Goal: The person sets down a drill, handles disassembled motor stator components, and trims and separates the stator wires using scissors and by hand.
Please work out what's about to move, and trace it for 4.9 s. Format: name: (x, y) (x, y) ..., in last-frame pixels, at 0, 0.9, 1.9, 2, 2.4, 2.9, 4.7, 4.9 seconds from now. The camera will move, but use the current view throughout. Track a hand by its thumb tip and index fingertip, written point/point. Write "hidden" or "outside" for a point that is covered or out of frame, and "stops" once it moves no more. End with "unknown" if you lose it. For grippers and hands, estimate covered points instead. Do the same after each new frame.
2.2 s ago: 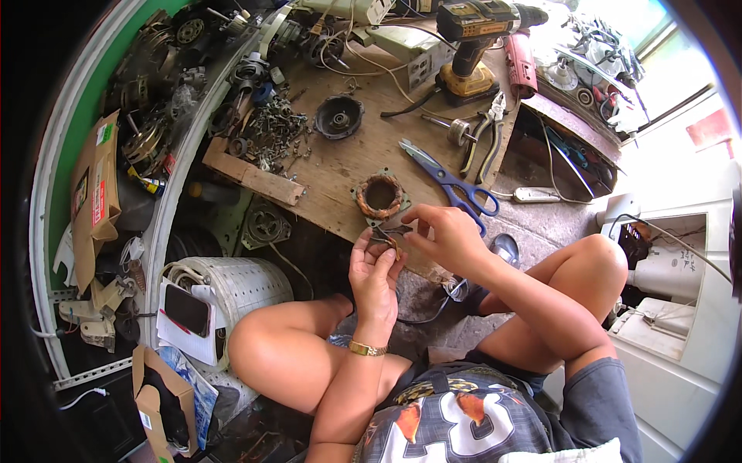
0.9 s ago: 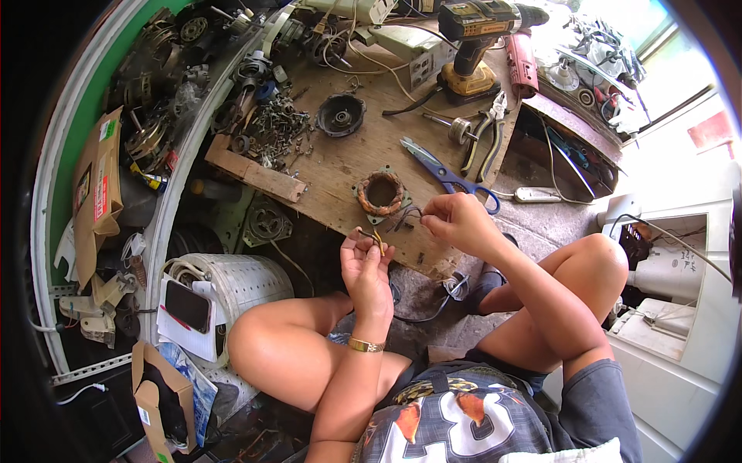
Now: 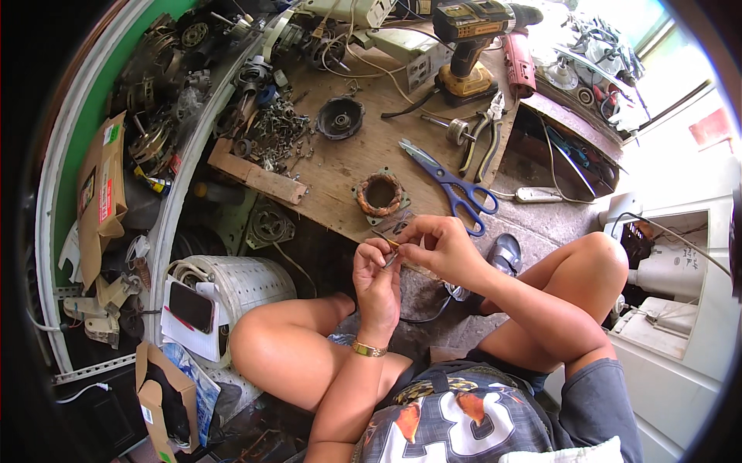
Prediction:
short yellow wire scrap with black sleeves: (390, 243) (400, 262) (382, 255) (382, 256) hidden hidden hidden hidden
left hand: (395, 258)/(379, 259) (415, 261)/(392, 251) (367, 249)/(364, 232) (365, 249)/(365, 232) (373, 242)/(376, 236) (393, 234)/(394, 232) (377, 234)/(381, 240) (379, 236)/(380, 242)
right hand: (401, 251)/(402, 243) (405, 254)/(403, 250) (419, 219)/(416, 228) (419, 220)/(417, 228) (428, 217)/(427, 226) (415, 240)/(420, 226) (428, 212)/(430, 207) (429, 215)/(430, 209)

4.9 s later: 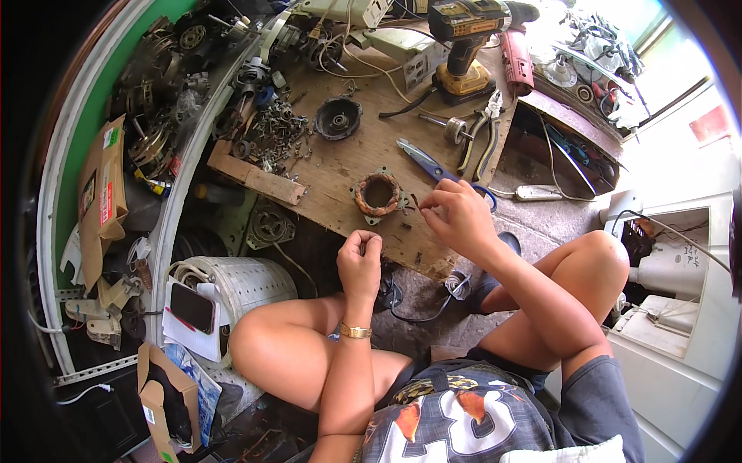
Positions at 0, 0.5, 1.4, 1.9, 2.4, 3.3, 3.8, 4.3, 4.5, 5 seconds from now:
short yellow wire scrap with black sleeves: hidden hidden hidden hidden hidden (295, 202) (359, 220) (399, 225) stops
left hand: (377, 236)/(378, 242) (395, 237)/(381, 226) (394, 228)/(387, 222) (362, 219)/(358, 215) (306, 208)/(314, 199) (297, 180)/(314, 169) (378, 231)/(360, 182) (411, 238)/(405, 193) (412, 231)/(406, 205) (410, 229)/(404, 222)
right hand: (426, 214)/(427, 208) (426, 219)/(426, 213) (409, 226)/(412, 215) (414, 213)/(417, 208) (415, 211)/(414, 204) (424, 178)/(409, 163) (396, 210)/(382, 214) (421, 206)/(417, 213) (424, 203)/(421, 217) (426, 202)/(423, 212)

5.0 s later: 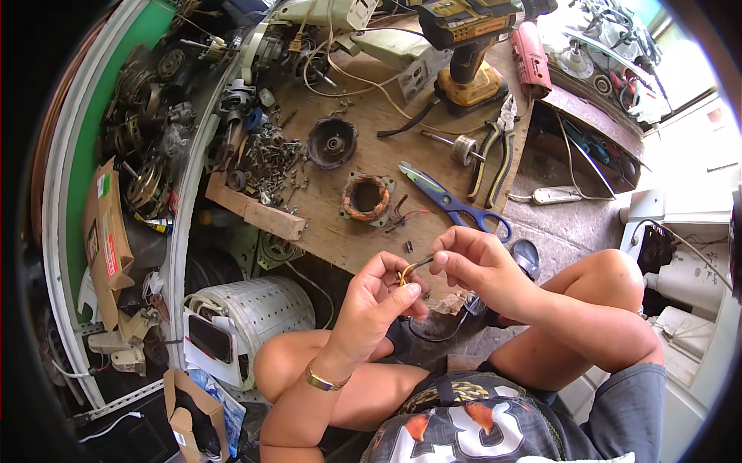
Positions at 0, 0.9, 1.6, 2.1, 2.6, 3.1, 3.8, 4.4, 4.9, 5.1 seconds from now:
copper-wound motor stator with lead wires: (366, 198) (366, 198) (366, 198) (366, 198) (384, 204) (385, 214) (382, 213) (381, 210) stops
short yellow wire scrap with black sleeves: (405, 273) (420, 273) (421, 271) (439, 266) stops
left hand: (415, 285)/(410, 273) (411, 280)/(419, 270) (399, 271)/(410, 271) (354, 236)/(357, 212) (381, 231)/(366, 193) (378, 228)/(368, 206) (376, 227)/(375, 209) (380, 215)/(375, 209) (378, 214)/(370, 202) (385, 211)/(377, 199)
right hand: (432, 254)/(430, 260) (435, 269)/(436, 267) (445, 266)/(449, 258) (447, 250)/(446, 234) (418, 220)/(415, 197) (408, 222)/(407, 207) (405, 204)/(405, 194) (402, 201)/(396, 185) (400, 198)/(391, 179) (399, 198)/(388, 171)

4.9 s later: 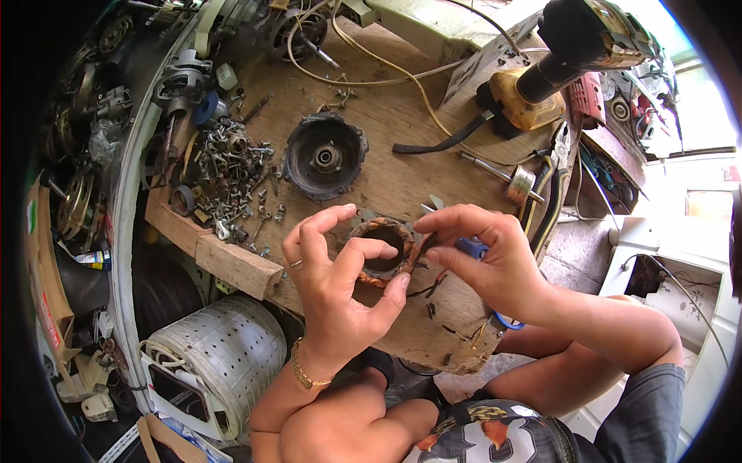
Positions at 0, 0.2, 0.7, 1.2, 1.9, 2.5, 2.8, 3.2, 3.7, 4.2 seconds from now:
left hand: (396, 278)/(386, 261) (407, 274)/(398, 258) (397, 263)/(390, 259) (387, 260)/(381, 250) (393, 266)/(385, 262) (380, 279)/(377, 273) (372, 278)/(371, 267) (377, 289)/(373, 263) (379, 295)/(374, 271) (390, 291)/(376, 271)
right hand: (431, 258)/(419, 228) (432, 259)/(419, 219) (433, 271)/(429, 254) (440, 258)/(444, 246) (447, 248)/(453, 248) (445, 240)/(448, 250) stops

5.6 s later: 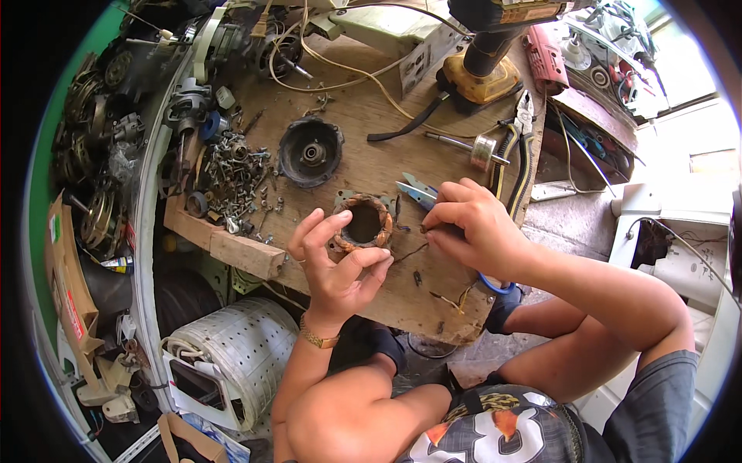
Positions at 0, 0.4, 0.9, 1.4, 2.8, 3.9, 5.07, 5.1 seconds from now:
left hand: (387, 259)/(379, 257) (373, 266)/(366, 267) (366, 263)/(358, 263) (366, 264)/(358, 264) (358, 261)/(352, 257) (359, 264)/(353, 263) (359, 261)/(354, 254) (359, 258)/(354, 251)
right hand: (434, 238)/(433, 231) (434, 233)/(437, 225) (438, 246)/(433, 233) (434, 259)/(428, 245) (439, 264)/(439, 257) (441, 250)/(446, 242) (403, 211)/(411, 205) (403, 213)/(412, 207)

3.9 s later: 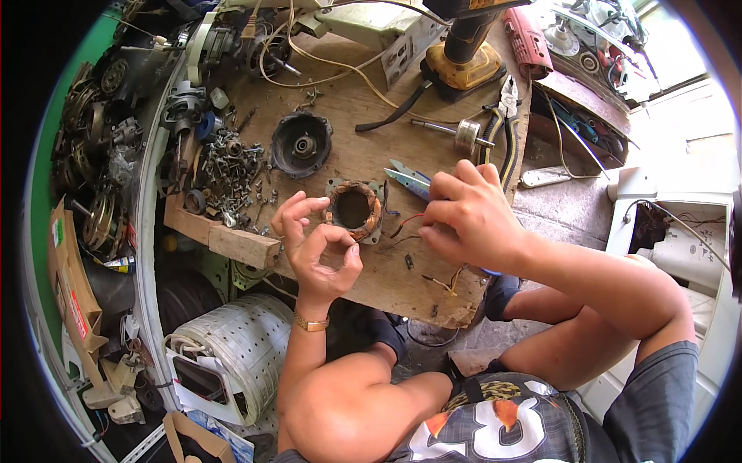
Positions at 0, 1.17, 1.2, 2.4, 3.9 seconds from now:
left hand: (351, 250)/(345, 249) (351, 246)/(345, 240) (351, 244)/(345, 236) (362, 195)/(359, 196) (333, 187)/(332, 180)
right hand: (431, 233)/(435, 224) (391, 196)/(400, 190) (392, 197)/(400, 192) (390, 198)/(394, 190) (403, 194)/(411, 200)

